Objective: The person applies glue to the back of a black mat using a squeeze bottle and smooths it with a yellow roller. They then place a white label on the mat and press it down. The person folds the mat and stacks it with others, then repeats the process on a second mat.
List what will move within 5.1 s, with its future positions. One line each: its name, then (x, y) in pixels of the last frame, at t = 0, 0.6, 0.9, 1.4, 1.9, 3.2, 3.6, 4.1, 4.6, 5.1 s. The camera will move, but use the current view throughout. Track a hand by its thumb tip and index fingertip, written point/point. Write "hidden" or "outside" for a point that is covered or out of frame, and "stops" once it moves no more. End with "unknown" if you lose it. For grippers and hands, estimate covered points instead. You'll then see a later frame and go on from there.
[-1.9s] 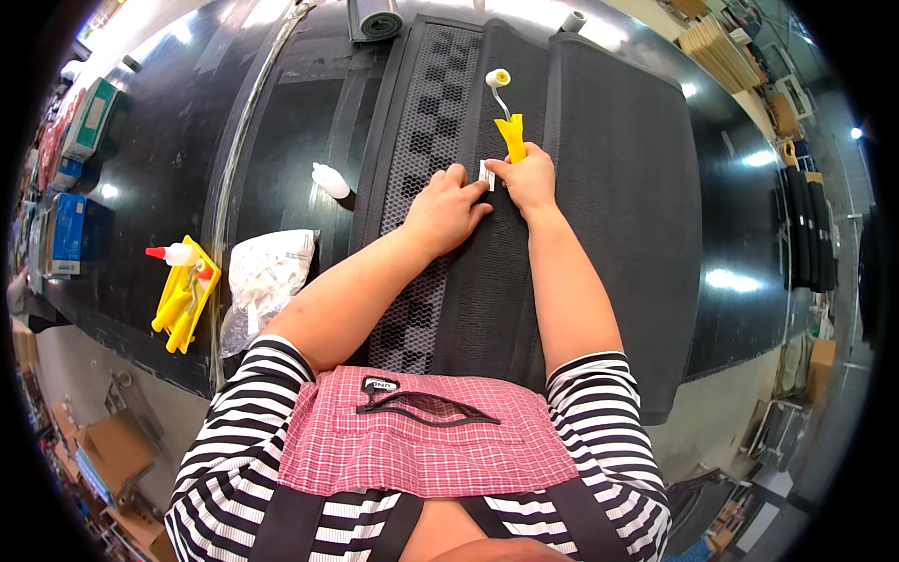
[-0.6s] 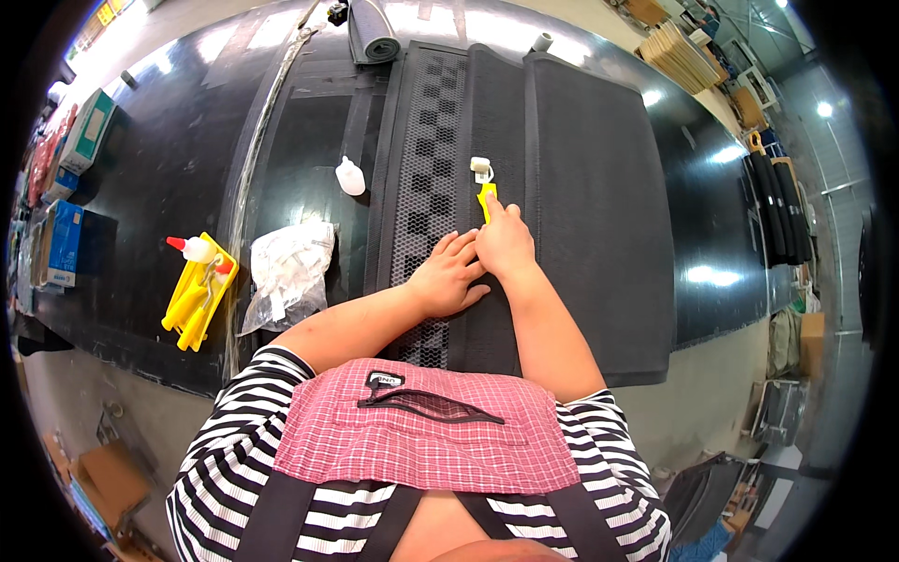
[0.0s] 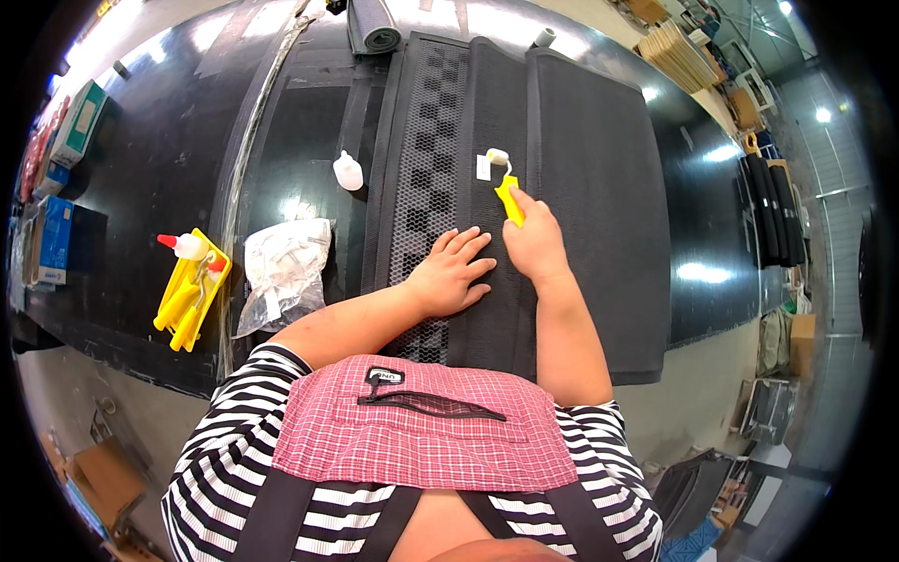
yellow-handled roller: (508, 191) (493, 212) (493, 208) (494, 204) (498, 180) (438, 237) (432, 247) stops
white glue squeeze bottle: (347, 171) (347, 171) (347, 171) (347, 171) (347, 171) (347, 171) (347, 171) (369, 164) (602, 222) (590, 180)
small white label: hidden hidden hidden hidden hidden hidden hidden (278, 300) (367, 313) (477, 324)
right hand: (513, 221)/(515, 187) (498, 243)/(500, 211) (496, 238)/(500, 206) (496, 233)/(500, 203) (506, 204)/(505, 176) (424, 281)/(425, 246) (405, 223)/(402, 209) (375, 197)/(371, 180) (604, 231)/(603, 219) (591, 171)/(590, 172)

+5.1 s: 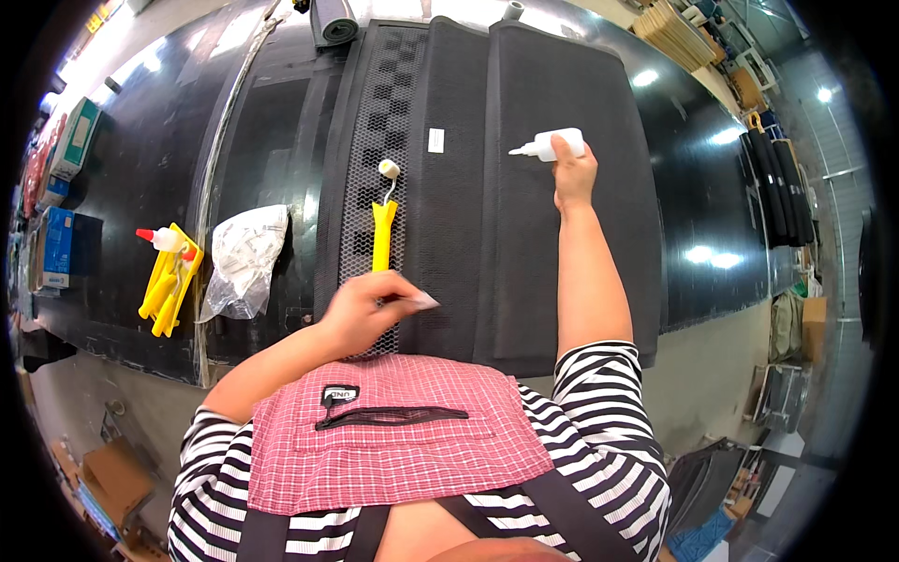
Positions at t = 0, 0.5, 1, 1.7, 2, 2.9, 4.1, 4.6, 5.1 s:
white glue squeeze bottle: (553, 145) (536, 143) (540, 127) (541, 140) (545, 142) stops
small white label: (426, 301) (502, 292) stops
left hand: (411, 307)/(418, 297) (492, 288)/(494, 284) stops
right hand: (554, 135)/(555, 137) (519, 144)/(531, 143) (530, 119)/(526, 124) (530, 134)/(528, 139) (536, 133)/(531, 138) stops

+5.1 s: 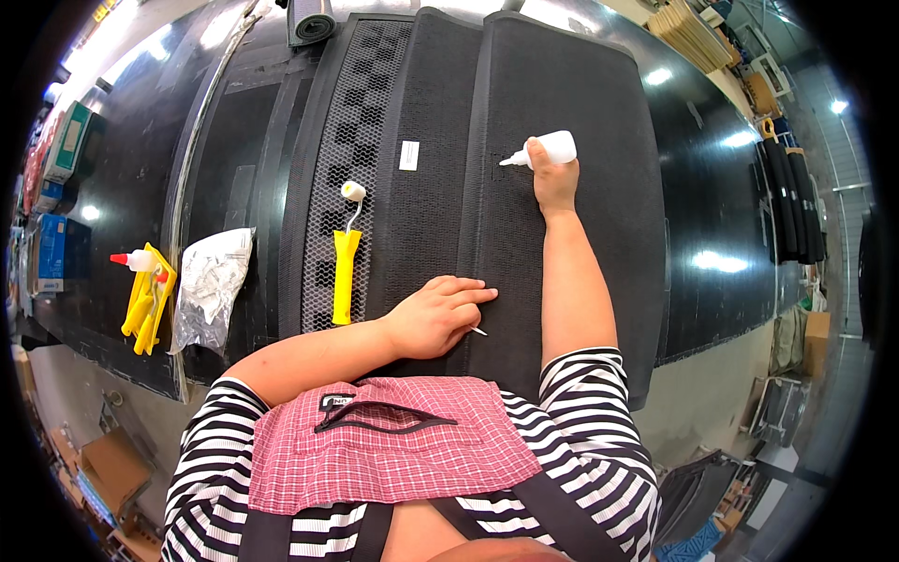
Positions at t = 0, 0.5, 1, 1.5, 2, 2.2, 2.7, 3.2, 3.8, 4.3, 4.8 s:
white glue squeeze bottle: (545, 150) (526, 150) (252, 226) (249, 210) stops
small white label: (473, 335) (466, 340) (325, 379) (278, 321) (365, 315) (405, 312) (460, 284) (495, 199) (496, 167) stops
right hand: (533, 141)/(532, 146) (542, 135)/(514, 145) (269, 200)/(260, 237) (288, 183)/(262, 219) (368, 316)/(369, 300) (407, 313)/(414, 307) (475, 283)/(473, 271) (507, 192)/(510, 192) (506, 160)/(509, 159) (501, 160)/(507, 159) (499, 154)/(512, 146)

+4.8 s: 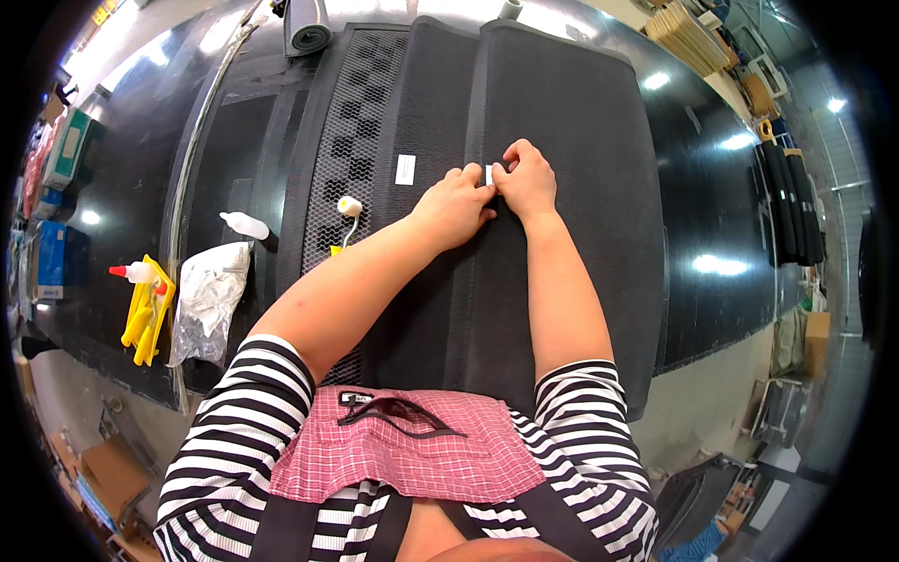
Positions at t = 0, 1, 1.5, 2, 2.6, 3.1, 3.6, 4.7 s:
yellow-handled roller: (337, 251) (497, 271) (500, 220) (506, 196) (514, 218) (508, 238) (505, 202) (507, 212)
left hand: (488, 214)/(498, 190) (459, 340)/(458, 314) (478, 329)/(489, 297) stops
right hand: (498, 167)/(511, 159) (479, 300)/(499, 265) (500, 250)/(509, 217) (516, 217)/(519, 188) (518, 245)/(525, 212) (511, 267)/(520, 232) (514, 228)/(519, 198) (509, 240)/(520, 206)

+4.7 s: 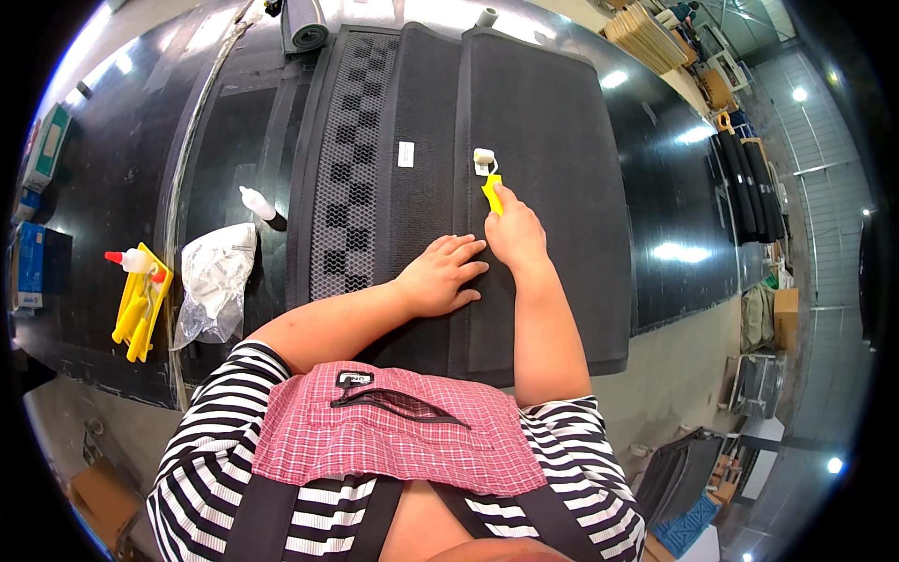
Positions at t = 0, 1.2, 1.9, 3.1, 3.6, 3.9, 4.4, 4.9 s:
yellow-handled roller: (493, 188) (502, 182) (499, 177) (499, 213) (547, 219) (476, 216) (282, 222) (266, 252)
left hand: (475, 295)/(484, 264) (480, 208)/(476, 192) (479, 210)/(476, 196) (453, 165)/(475, 156) (459, 135)/(470, 125) (432, 215)/(437, 208) (318, 348)/(323, 343) (298, 356)/(302, 350)
right hand: (495, 213)/(501, 185) (512, 211)/(510, 180) (508, 205)/(509, 177) (507, 243)/(508, 213) (544, 248)/(555, 218) (487, 257)/(491, 213) (288, 255)/(302, 206) (319, 262)/(329, 225)

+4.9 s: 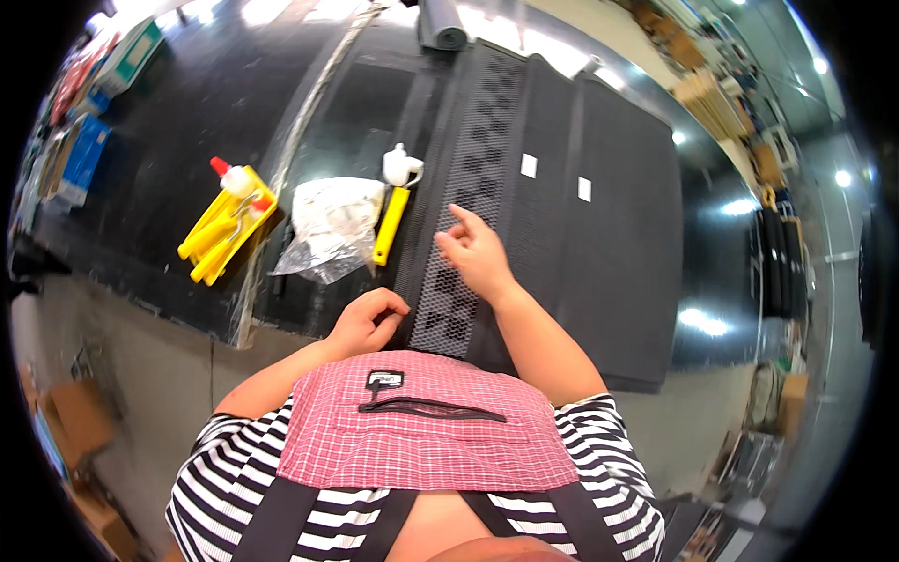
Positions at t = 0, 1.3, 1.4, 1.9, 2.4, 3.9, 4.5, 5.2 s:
small white label: (528, 166) (516, 160) (517, 159) (577, 221) (685, 280) (760, 297) (774, 313) hidden
small white label: (584, 190) (582, 190) (583, 188) (629, 253) (705, 309) (765, 298) (778, 319) hidden
stack of black mats: (551, 221) (552, 232) (555, 232) (602, 279) (681, 328) (760, 315) (769, 330) hidden
left hand: (396, 318)/(402, 312) (452, 267)/(429, 244) (440, 266)/(420, 236) (475, 319)/(475, 289) (618, 320)/(622, 302) (737, 324)/(733, 310) (756, 336)/(763, 329) (727, 453)/(725, 457)
right hand: (439, 237)/(451, 208) (653, 300)/(646, 297) (655, 300)/(652, 295) (675, 366)/(675, 358) (705, 401)/(704, 398) (791, 336)/(795, 332) (707, 436)/(705, 435) (663, 484)/(654, 487)

